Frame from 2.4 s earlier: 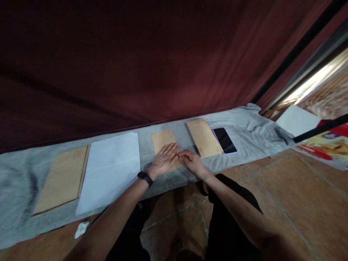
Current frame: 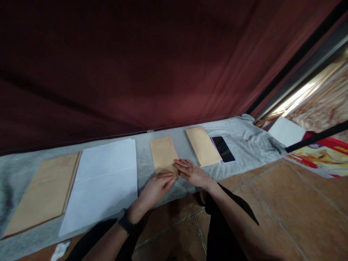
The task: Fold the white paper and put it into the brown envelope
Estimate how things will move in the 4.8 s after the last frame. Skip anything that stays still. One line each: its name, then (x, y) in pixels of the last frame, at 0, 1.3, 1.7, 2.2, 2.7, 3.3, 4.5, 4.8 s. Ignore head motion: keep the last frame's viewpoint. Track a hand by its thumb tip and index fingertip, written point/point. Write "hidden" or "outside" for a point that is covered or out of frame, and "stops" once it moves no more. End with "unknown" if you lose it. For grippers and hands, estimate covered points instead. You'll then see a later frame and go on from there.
brown paper envelope: (165, 156) (165, 156) (165, 156) (165, 156) (173, 145) (171, 147) (171, 150) (171, 151)
left hand: (173, 181)/(178, 178) (176, 183)/(178, 170) (177, 182)/(178, 168) (179, 180)/(179, 165) (164, 161)/(158, 154) (173, 168)/(171, 164) (168, 172)/(164, 170) (163, 173)/(163, 173)
right hand: (179, 175)/(173, 166) (182, 169)/(178, 160) (183, 166)/(183, 168) (178, 168)/(178, 168) (183, 162)/(184, 160) (179, 164)/(182, 163) (172, 173)/(172, 160) (174, 171)/(173, 159)

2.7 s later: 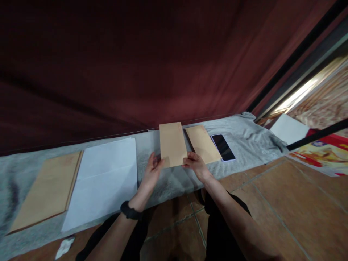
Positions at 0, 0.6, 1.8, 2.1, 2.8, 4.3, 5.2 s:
left hand: (163, 159)/(157, 153) (173, 166)/(170, 163) (167, 170)/(163, 169) (162, 171)/(162, 172) (168, 157)/(170, 152) (184, 169)/(186, 160) (189, 182)/(186, 174)
right hand: (182, 160)/(183, 158) (178, 163)/(181, 162) (171, 171)/(172, 158) (173, 169)/(172, 158) (173, 169)/(173, 158) (184, 155)/(179, 155) (173, 158)/(171, 150)

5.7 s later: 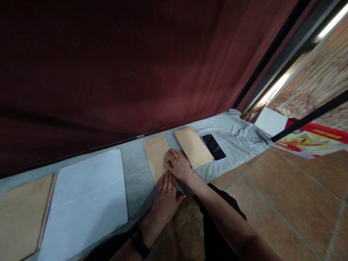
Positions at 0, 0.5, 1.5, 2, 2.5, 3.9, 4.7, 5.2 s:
left hand: (182, 194)/(175, 177) (174, 186)/(171, 177) (171, 197)/(166, 178) (168, 200)/(162, 181) (162, 181)/(164, 173) (173, 163)/(172, 152) (176, 179)/(175, 165) (177, 183)/(174, 169)
right hand: (168, 163)/(167, 154) (178, 166)/(178, 167) (176, 172)/(177, 172) (182, 169)/(179, 167) (166, 183)/(166, 167) (179, 175)/(172, 176) (179, 173)/(175, 177) (180, 169)/(178, 169)

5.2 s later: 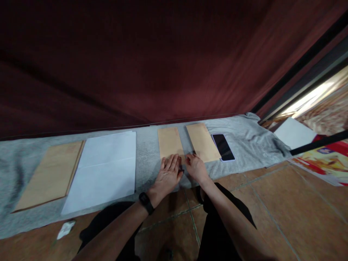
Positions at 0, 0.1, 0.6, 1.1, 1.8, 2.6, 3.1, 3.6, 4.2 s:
brown paper envelope: (171, 147) (171, 147) (169, 140) (168, 144) (172, 149) stops
left hand: (181, 172)/(181, 159) (181, 170)/(180, 158) (171, 157)/(174, 151) (172, 158)/(169, 159) (186, 188)/(183, 168) (177, 190)/(176, 170) (170, 191)/(170, 172) (179, 146)/(178, 137) (180, 155)/(183, 146)
right hand: (187, 160)/(185, 159) (186, 159)/(185, 161) (184, 150)/(180, 154) (175, 156)/(175, 156) (187, 162)/(185, 155) (176, 182)/(177, 166) (174, 182)/(177, 166) (171, 185)/(176, 167) (175, 184)/(177, 167)

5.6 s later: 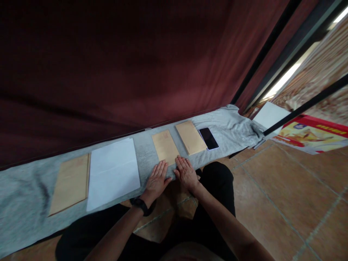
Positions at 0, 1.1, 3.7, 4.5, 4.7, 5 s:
left hand: (170, 178)/(168, 165) (165, 165)/(159, 160) (171, 164)/(168, 159) (165, 163)/(162, 155) (163, 159)/(162, 152) (171, 155)/(169, 147)
right hand: (175, 170)/(176, 159) (176, 170)/(178, 159) (176, 162)/(174, 170) (173, 161)/(172, 152) stops

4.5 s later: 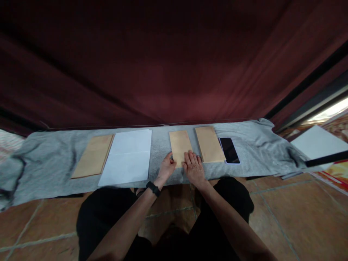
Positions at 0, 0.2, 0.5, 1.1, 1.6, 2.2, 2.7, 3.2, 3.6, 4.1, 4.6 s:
left hand: (176, 163)/(175, 154) (176, 158)/(176, 151) (185, 156)/(184, 148) (186, 145)/(186, 138) (186, 141)/(187, 135) (189, 150)/(191, 143) (189, 158)/(193, 149) (190, 163)/(192, 152) (188, 172)/(193, 161) (187, 174)/(191, 165) (181, 170)/(185, 162)
right hand: (184, 163)/(186, 153) (185, 163)/(186, 153) (184, 164)/(186, 154) (183, 163)/(186, 153) (184, 163)/(186, 153) (190, 161)/(190, 153) (192, 160)/(191, 152) (191, 163)/(191, 153) (190, 161)/(189, 154) (194, 158)/(193, 152) (196, 161)/(193, 155)

